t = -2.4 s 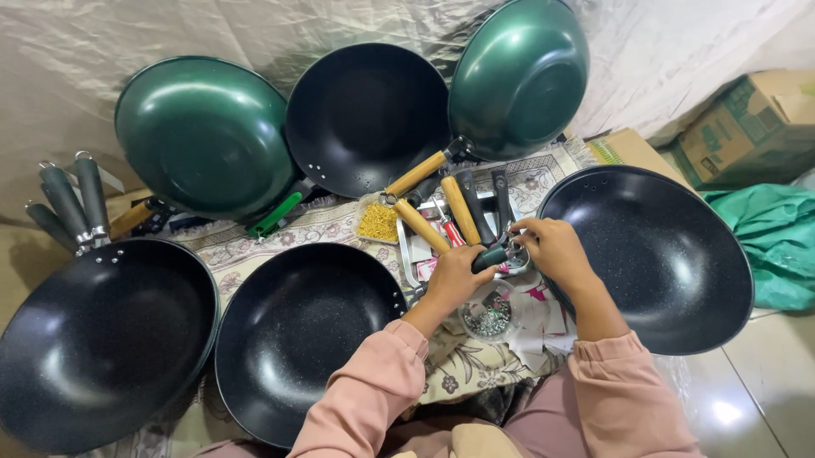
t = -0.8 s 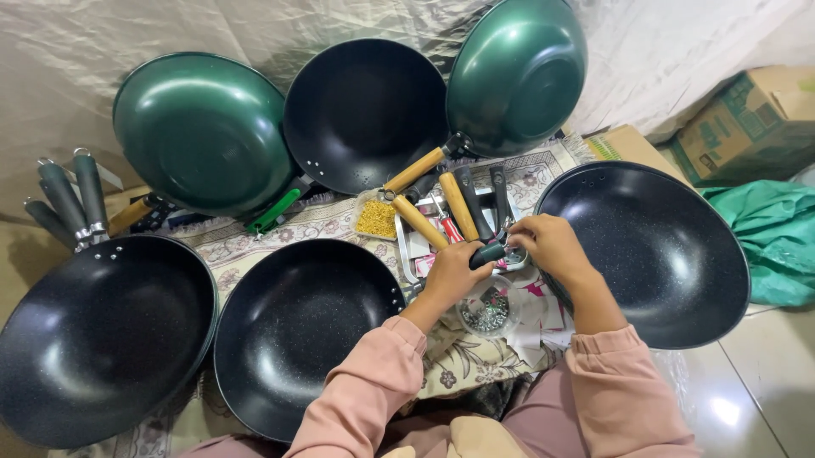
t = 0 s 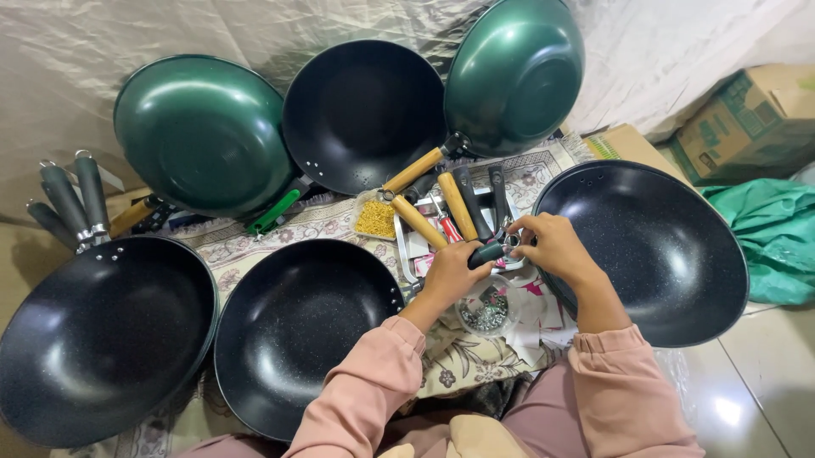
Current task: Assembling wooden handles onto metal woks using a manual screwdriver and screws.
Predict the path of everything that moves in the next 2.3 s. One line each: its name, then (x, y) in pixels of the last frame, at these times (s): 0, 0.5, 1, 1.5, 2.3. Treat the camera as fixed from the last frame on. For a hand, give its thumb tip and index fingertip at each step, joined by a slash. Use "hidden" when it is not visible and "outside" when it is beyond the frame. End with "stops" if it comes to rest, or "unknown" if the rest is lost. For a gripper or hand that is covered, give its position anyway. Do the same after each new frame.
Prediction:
right hand: (512, 256)/(512, 236) (511, 249)/(513, 238) (512, 236)/(511, 230) stops

